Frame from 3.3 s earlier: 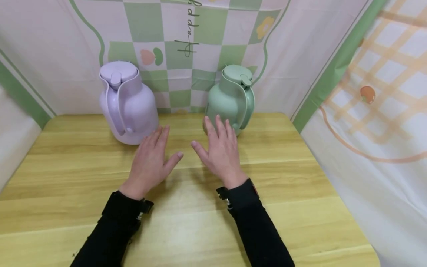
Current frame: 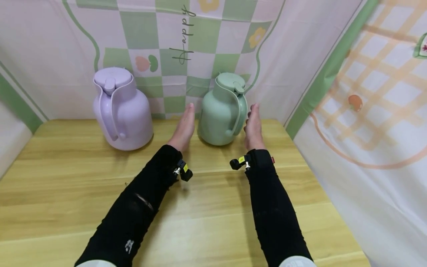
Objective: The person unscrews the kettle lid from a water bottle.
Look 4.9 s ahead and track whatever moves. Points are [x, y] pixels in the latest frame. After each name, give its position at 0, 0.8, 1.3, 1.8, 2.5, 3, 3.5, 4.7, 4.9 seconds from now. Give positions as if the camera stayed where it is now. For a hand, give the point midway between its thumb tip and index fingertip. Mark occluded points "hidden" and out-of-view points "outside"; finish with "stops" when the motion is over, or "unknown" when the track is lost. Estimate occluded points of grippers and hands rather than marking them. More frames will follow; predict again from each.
green kettle: [222, 113] [224, 113] [223, 113] [220, 116] [214, 121] [209, 125] [204, 129] [197, 137] [195, 139]
green kettle lid: [231, 81] [231, 81] [229, 82] [225, 84] [220, 87] [214, 90] [210, 94] [200, 101] [199, 102]
left hand: [199, 103] [210, 103] [210, 104] [205, 106] [200, 111] [193, 110] [189, 118] [178, 118] [177, 119]
right hand: [263, 103] [255, 101] [252, 103] unknown

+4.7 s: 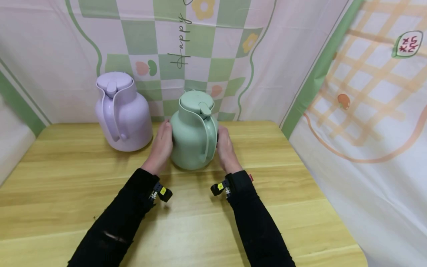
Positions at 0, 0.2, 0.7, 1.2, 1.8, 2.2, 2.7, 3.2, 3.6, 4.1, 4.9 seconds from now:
green kettle: [193, 135] [192, 137] [190, 139] [190, 141] stops
green kettle lid: [197, 102] [196, 103] [193, 106] stops
right hand: [221, 130] [222, 127] [220, 131] [221, 138] [221, 138] [221, 137] [222, 133] [222, 133] [227, 130] [236, 124] [213, 137]

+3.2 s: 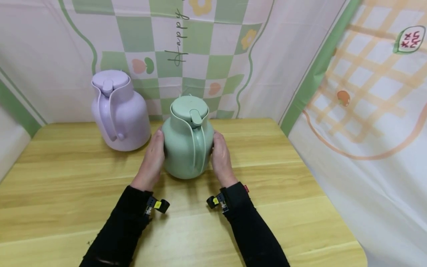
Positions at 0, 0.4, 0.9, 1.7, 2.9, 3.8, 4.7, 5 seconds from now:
right hand: [221, 132] [226, 129] [235, 123] [212, 136] [192, 155] [195, 156] stops

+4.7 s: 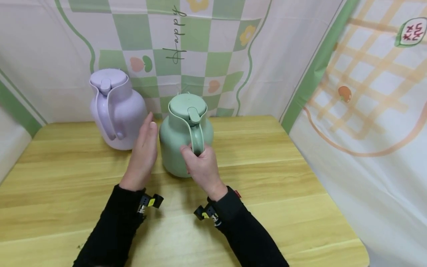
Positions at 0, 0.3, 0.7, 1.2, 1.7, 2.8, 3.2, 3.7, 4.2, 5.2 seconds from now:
left hand: [161, 116] [163, 101] [185, 89] [211, 103] [209, 110] [210, 111] stops

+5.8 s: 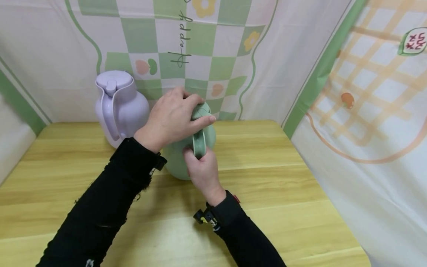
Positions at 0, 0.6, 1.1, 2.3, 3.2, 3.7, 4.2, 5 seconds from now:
left hand: [216, 112] [211, 107] stops

